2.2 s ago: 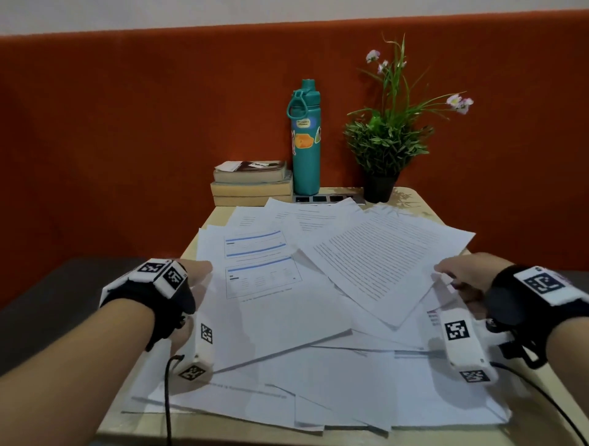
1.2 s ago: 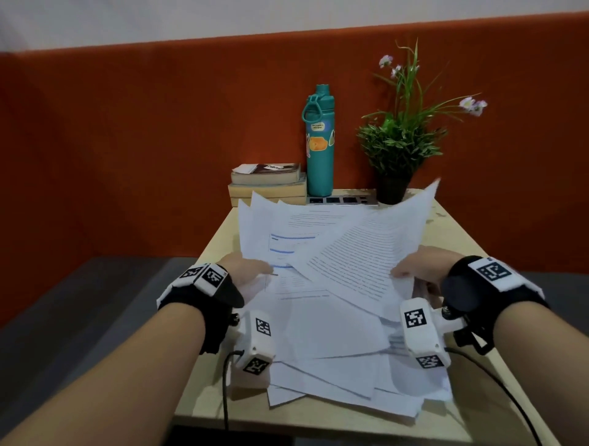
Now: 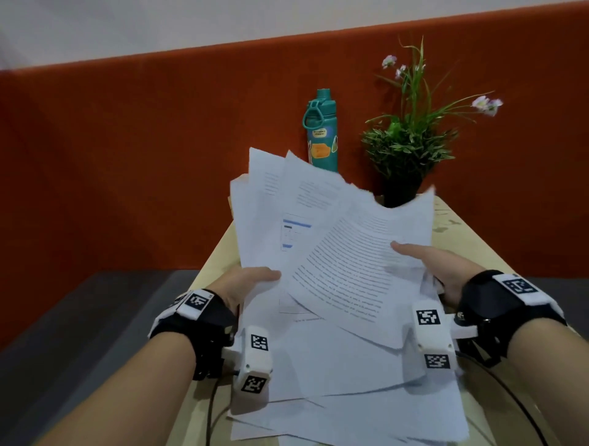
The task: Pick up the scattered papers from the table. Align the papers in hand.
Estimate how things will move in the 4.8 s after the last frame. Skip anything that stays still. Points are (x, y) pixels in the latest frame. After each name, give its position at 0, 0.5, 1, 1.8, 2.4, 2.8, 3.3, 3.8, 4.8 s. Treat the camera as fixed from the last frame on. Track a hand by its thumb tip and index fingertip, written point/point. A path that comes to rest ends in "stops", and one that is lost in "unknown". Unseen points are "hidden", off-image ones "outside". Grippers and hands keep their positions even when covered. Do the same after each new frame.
stack of white printed papers: (339, 299) (334, 269) (340, 150) (344, 183) (324, 184) (321, 171) (310, 162) (302, 165) (301, 167)
left hand: (282, 278)/(286, 268) (278, 267)/(288, 249) (280, 176)/(270, 165) (299, 177)/(284, 156) (267, 191)/(272, 170) (253, 185)/(257, 160) (248, 171)/(244, 153) (259, 144)/(229, 143) (246, 139)/(242, 136)
right hand: (386, 245)/(389, 251) (378, 256)/(382, 253) (392, 170)/(396, 147) (384, 168)/(393, 144) (374, 174)/(380, 146) (400, 150)/(402, 127) (388, 128)/(389, 108) (369, 107)/(381, 99) (350, 160)/(347, 136)

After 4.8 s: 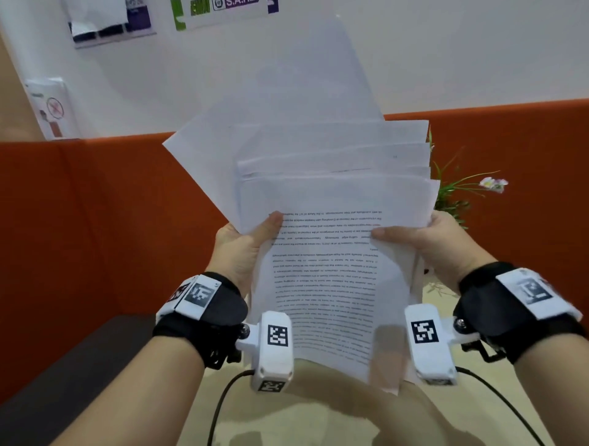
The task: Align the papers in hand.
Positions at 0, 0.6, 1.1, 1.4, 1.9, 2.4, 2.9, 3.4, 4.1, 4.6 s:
stack of white printed papers: (329, 241) (328, 238) (331, 234) (337, 232) (339, 229) (338, 233) (334, 235) (334, 238) (334, 241) (339, 238)
left hand: (285, 218)/(279, 211) (231, 136)/(239, 138) (264, 111)/(254, 142) (283, 232)/(227, 174) (290, 220)/(279, 209) (287, 221)/(265, 206) (379, 117)/(341, 37) (377, 117)/(349, 68) (351, 76)/(338, 56) (285, 229)/(284, 224)
right hand: (373, 238)/(370, 215) (376, 220)/(376, 200) (369, 222)/(368, 210) (378, 215)/(378, 204) (392, 191)/(439, 151) (381, 219)/(392, 208) (373, 224)/(371, 214) (371, 226)/(370, 216) (373, 228)/(372, 219) (403, 203)/(405, 197)

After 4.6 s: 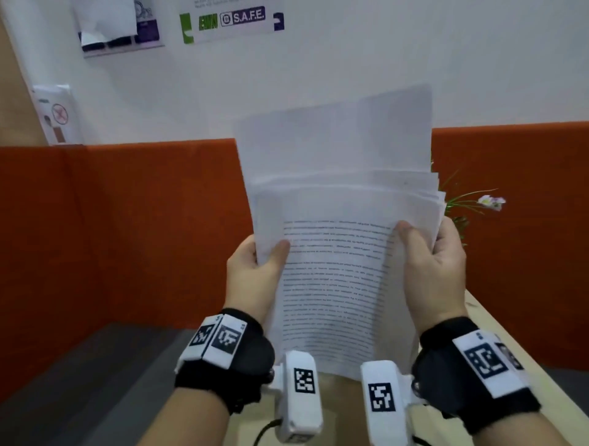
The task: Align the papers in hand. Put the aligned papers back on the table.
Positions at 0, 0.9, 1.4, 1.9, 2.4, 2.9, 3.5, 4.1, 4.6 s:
stack of white printed papers: (341, 253) (342, 275) (349, 278) (350, 278) (355, 237) (349, 307) (350, 314) (353, 288) (355, 254)
left hand: (287, 243)/(286, 237) (299, 238)/(290, 230) (339, 204)/(283, 128) (406, 240)/(410, 190) (288, 182)/(288, 176) (273, 286)/(271, 277) (277, 278)/(274, 278) (320, 242)/(291, 191) (298, 241)/(301, 235)
right hand: (405, 220)/(407, 215) (387, 250)/(400, 234) (383, 256)/(382, 247) (382, 252)/(379, 244) (420, 260)/(436, 254) (421, 283)/(422, 285) (423, 291)/(424, 290) (384, 243)/(386, 240) (401, 234)/(412, 220)

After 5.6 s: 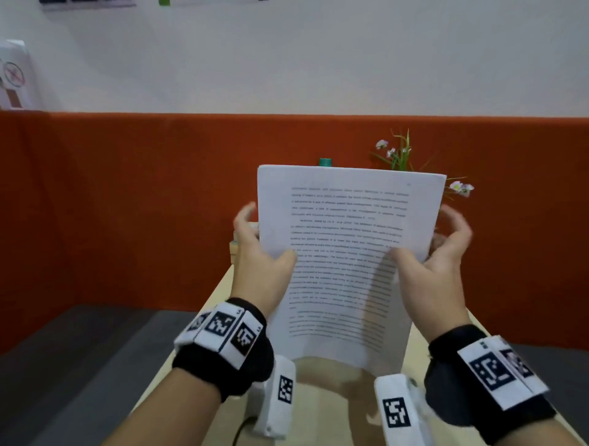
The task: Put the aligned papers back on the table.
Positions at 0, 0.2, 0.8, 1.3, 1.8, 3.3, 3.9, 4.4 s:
stack of white printed papers: (342, 265) (343, 270) (343, 266) (339, 268) (343, 253) (339, 300) (374, 312) (397, 310)
left hand: (293, 248)/(261, 202) (289, 207)/(276, 142) (280, 209)/(269, 177) (274, 238)/(285, 235) (293, 227)/(291, 232) (261, 281)/(258, 267) (300, 304)/(294, 276) (327, 311)/(324, 305)
right hand: (397, 244)/(430, 202) (407, 210)/(415, 143) (413, 220)/(418, 185) (398, 239)/(392, 242) (371, 202)/(405, 134) (415, 299)/(406, 285) (451, 321)/(454, 298) (466, 316)/(472, 314)

